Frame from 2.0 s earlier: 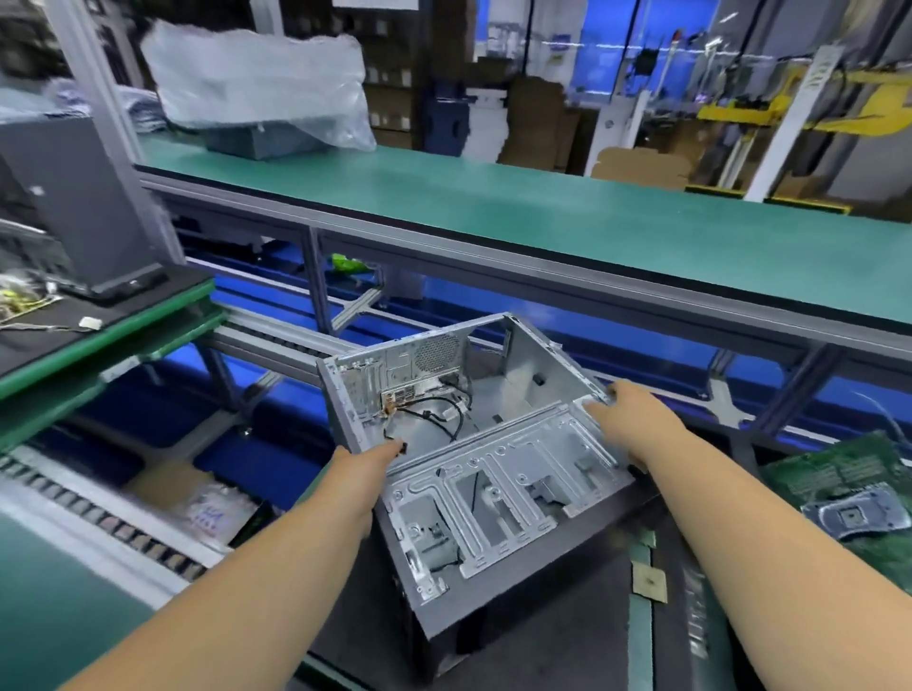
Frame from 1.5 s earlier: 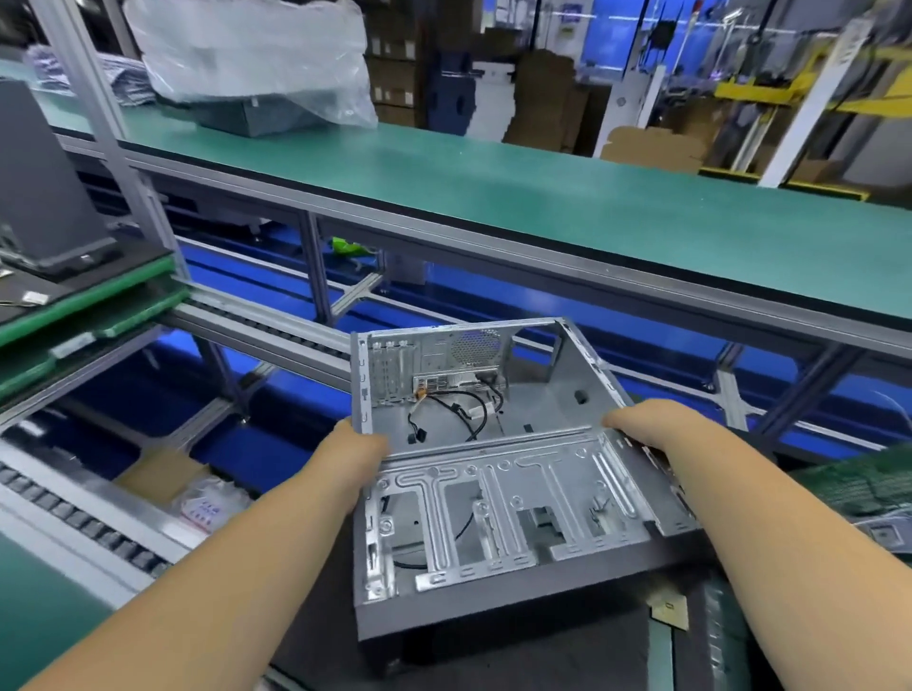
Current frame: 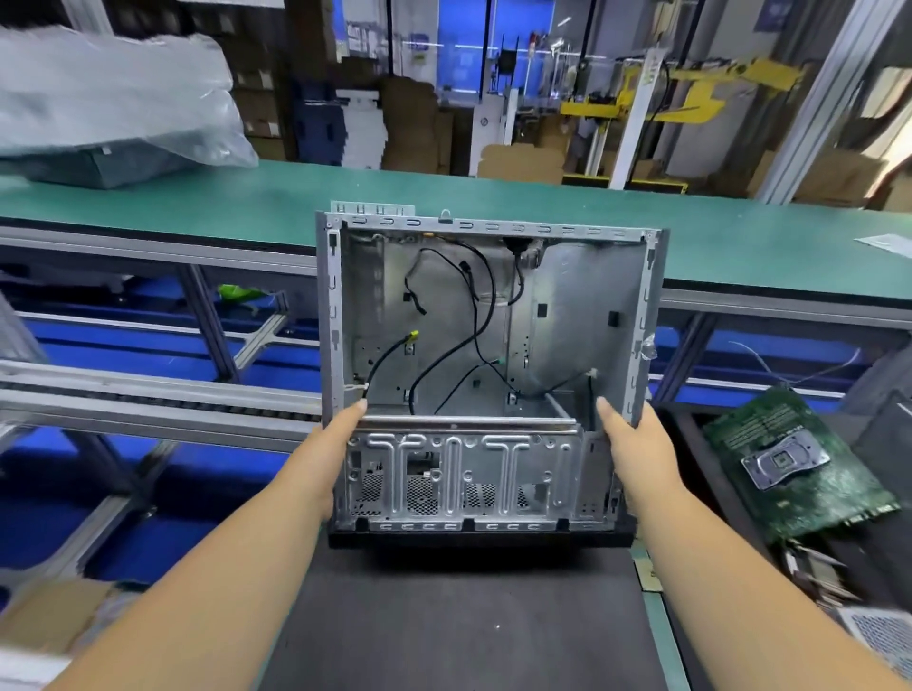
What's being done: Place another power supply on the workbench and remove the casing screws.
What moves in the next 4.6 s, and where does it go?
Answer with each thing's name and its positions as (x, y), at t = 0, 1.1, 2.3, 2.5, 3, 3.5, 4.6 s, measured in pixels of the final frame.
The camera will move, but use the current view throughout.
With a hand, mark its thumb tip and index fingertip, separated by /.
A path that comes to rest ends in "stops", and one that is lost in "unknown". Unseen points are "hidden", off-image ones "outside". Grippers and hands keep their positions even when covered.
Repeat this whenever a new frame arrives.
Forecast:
open metal computer case: (484, 378) (481, 341) (460, 339) stops
gray power supply unit: (881, 638) (881, 638) (881, 638) (881, 638) outside outside (705, 611)
left hand: (368, 398)/(350, 420) (376, 389)/(371, 400) (475, 487)/(483, 481) (589, 527)/(602, 523) (784, 638)/(802, 633) (757, 645)/(771, 633) (612, 587)/(567, 520)
right hand: (598, 397)/(608, 388) (567, 412)/(582, 395) (655, 511)/(657, 497) (763, 571)/(767, 553) outside outside (723, 631)/(698, 511)

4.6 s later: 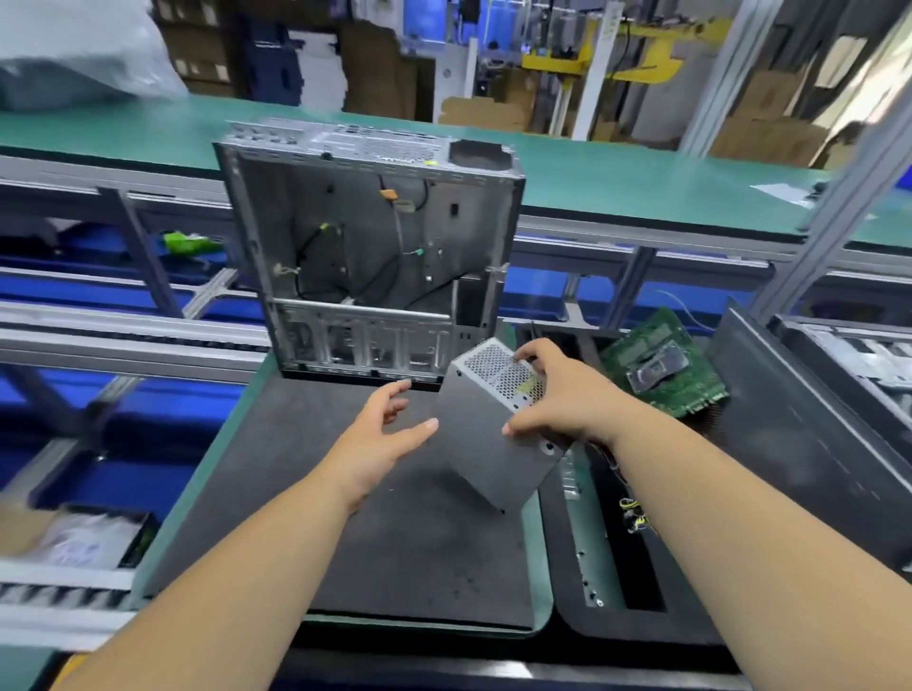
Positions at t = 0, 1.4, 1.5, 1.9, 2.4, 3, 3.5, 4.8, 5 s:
gray power supply unit: (499, 425) (329, 467) (335, 463) (337, 462) (320, 469) (320, 469) (320, 469) (320, 469) (327, 467)
yellow and black screwdriver: hidden hidden hidden hidden hidden hidden outside (284, 378) (281, 361)
left hand: (435, 416)/(414, 378) (297, 414)/(303, 443) (300, 413)/(306, 442) (287, 409)/(281, 419) (137, 448)/(145, 443) outside outside (260, 438)/(249, 416) (298, 407)/(286, 386)
right hand: (503, 431)/(510, 362) (439, 397)/(438, 390) (441, 403)/(442, 390) (408, 400)/(409, 370) (235, 415)/(229, 394) (102, 555)/(65, 543) (59, 625)/(14, 611) (291, 358)/(288, 352) (285, 346)/(286, 333)

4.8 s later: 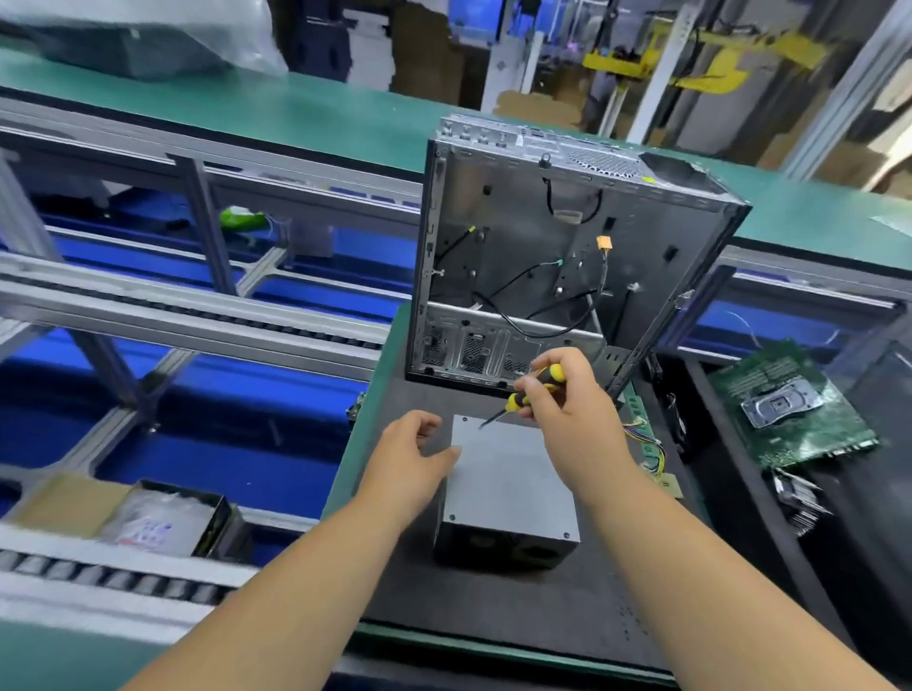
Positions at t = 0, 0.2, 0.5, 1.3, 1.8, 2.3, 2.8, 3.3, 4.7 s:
yellow and black screwdriver: (522, 398) (503, 377) (495, 373) (489, 365) (494, 359) (496, 361) (492, 359) (487, 356) (484, 358)
left hand: (454, 448)/(440, 422) (480, 418)/(461, 394) (485, 418)/(470, 408) (482, 416)/(465, 417) (491, 418)/(463, 412) (488, 417)/(465, 414) (479, 420)/(467, 415) (475, 415)/(468, 412) (473, 415)/(468, 412)
right hand: (527, 377)/(533, 372) (506, 361)/(513, 349) (497, 356)/(503, 344) (485, 346)/(491, 347) (473, 341)/(503, 332) (487, 345)/(481, 328) (492, 322)/(494, 331) (487, 315)/(480, 329) (482, 311)/(477, 332)

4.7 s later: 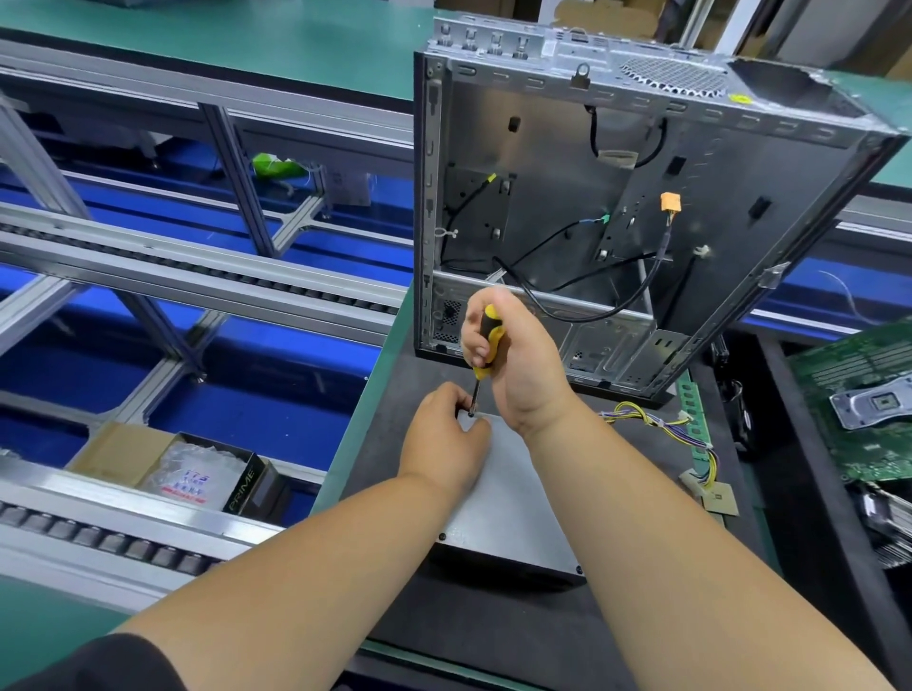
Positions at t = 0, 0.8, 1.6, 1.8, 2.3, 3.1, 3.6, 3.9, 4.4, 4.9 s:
right hand: (483, 296)/(476, 325) (483, 302)/(484, 323) (485, 296)/(476, 316) (499, 290)/(464, 328) (487, 300)/(479, 323) (511, 288)/(467, 316) (492, 306)/(471, 320) (503, 291)/(474, 325) (501, 295)/(470, 319) (507, 299)/(482, 317)

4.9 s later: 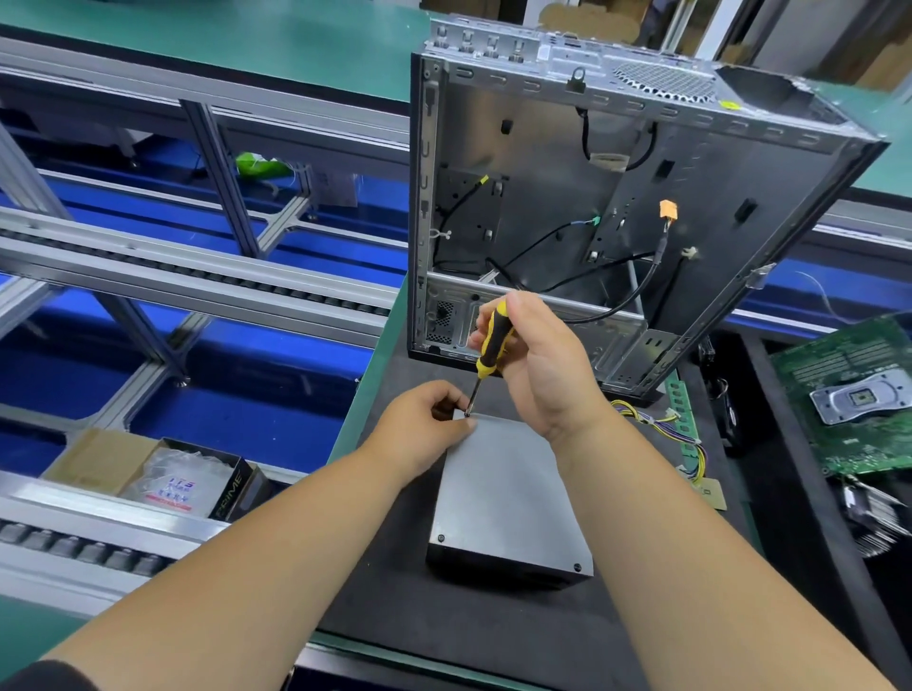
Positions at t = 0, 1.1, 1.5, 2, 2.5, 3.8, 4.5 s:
yellow and black screwdriver: (489, 356) (482, 360) (485, 355) (492, 354) (485, 355) (698, 354) outside
small casing screw: (467, 415) (467, 415) (470, 413) (470, 413) (470, 411) (601, 380) hidden
left hand: (474, 419)/(468, 412) (475, 422)/(470, 413) (476, 420)/(472, 413) (476, 420)/(472, 413) (476, 416)/(470, 416) (591, 381)/(600, 395) (807, 568)/(828, 569)
right hand: (507, 299)/(483, 317) (487, 294)/(483, 317) (510, 287)/(468, 324) (511, 295)/(479, 315) (493, 301)/(489, 326) (749, 319)/(741, 328) outside

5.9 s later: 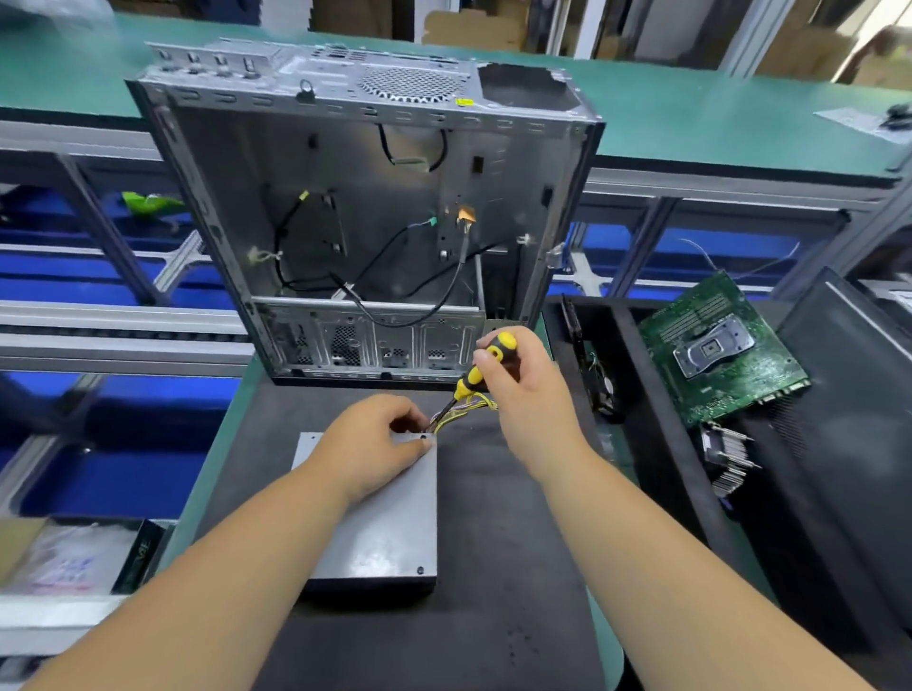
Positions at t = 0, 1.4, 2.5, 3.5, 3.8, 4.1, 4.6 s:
yellow and black screwdriver: (470, 382) (420, 386) (409, 383) (431, 376) (420, 380) (412, 381) (424, 378)
right hand: (479, 353)/(478, 351) (431, 328)/(428, 347) (416, 325)/(418, 346) (457, 302)/(421, 344) (428, 313)/(424, 341) (428, 316)/(393, 353) (440, 323)/(424, 345)

